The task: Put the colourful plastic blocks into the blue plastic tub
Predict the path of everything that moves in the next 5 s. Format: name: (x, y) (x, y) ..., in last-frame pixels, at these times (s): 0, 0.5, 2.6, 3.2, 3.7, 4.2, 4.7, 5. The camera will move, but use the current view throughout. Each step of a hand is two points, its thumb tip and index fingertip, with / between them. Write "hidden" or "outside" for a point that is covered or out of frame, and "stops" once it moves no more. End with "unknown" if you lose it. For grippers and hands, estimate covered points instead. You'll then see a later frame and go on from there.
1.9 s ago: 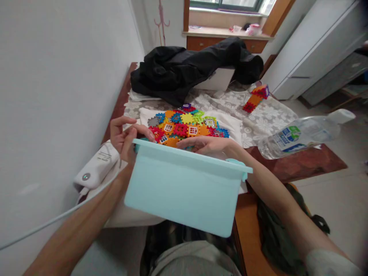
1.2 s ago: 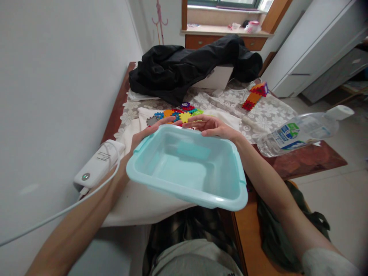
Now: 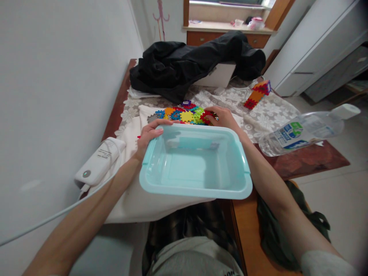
bunch of red, green and grey blocks: (208, 117) (223, 99) (191, 169) stops
bunch of lime green and teal blocks: hidden hidden (198, 117) (199, 119) (213, 108) (223, 115) (226, 125) (226, 128)
right hand: (207, 116)/(202, 113) (225, 99)/(223, 90) (200, 125)/(195, 110) (201, 127)/(199, 116) (211, 111)/(215, 98) (220, 119)/(222, 100) (223, 125)/(223, 120) (227, 126)/(227, 127)

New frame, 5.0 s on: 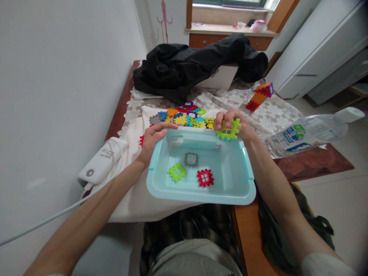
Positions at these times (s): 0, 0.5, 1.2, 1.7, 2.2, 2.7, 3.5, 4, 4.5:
bunch of lime green and teal blocks: (229, 130) (231, 133) (223, 135) (211, 164) stops
bunch of yellow and lime green blocks: hidden hidden hidden hidden (210, 122) (206, 121) (221, 137) (203, 166) (203, 166)
right hand: (230, 128)/(229, 129) (229, 133)/(226, 131) (224, 137)/(220, 137) (205, 124)/(201, 118) (204, 130)/(201, 125) (206, 122)/(206, 120) (225, 128)/(223, 127) (203, 125)/(199, 118) (203, 127)/(201, 122)

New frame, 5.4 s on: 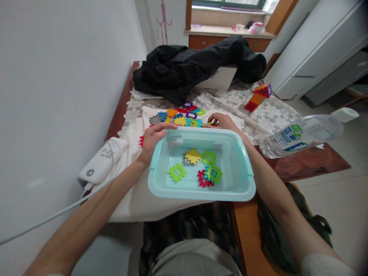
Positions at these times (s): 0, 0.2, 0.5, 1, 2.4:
bunch of lime green and red blocks: (213, 123) (212, 123) (213, 119) (214, 119) (228, 110)
right hand: (204, 126)/(208, 125) (204, 129)/(208, 126) (208, 124)/(207, 119) (210, 125)/(207, 121) (229, 103)/(225, 102)

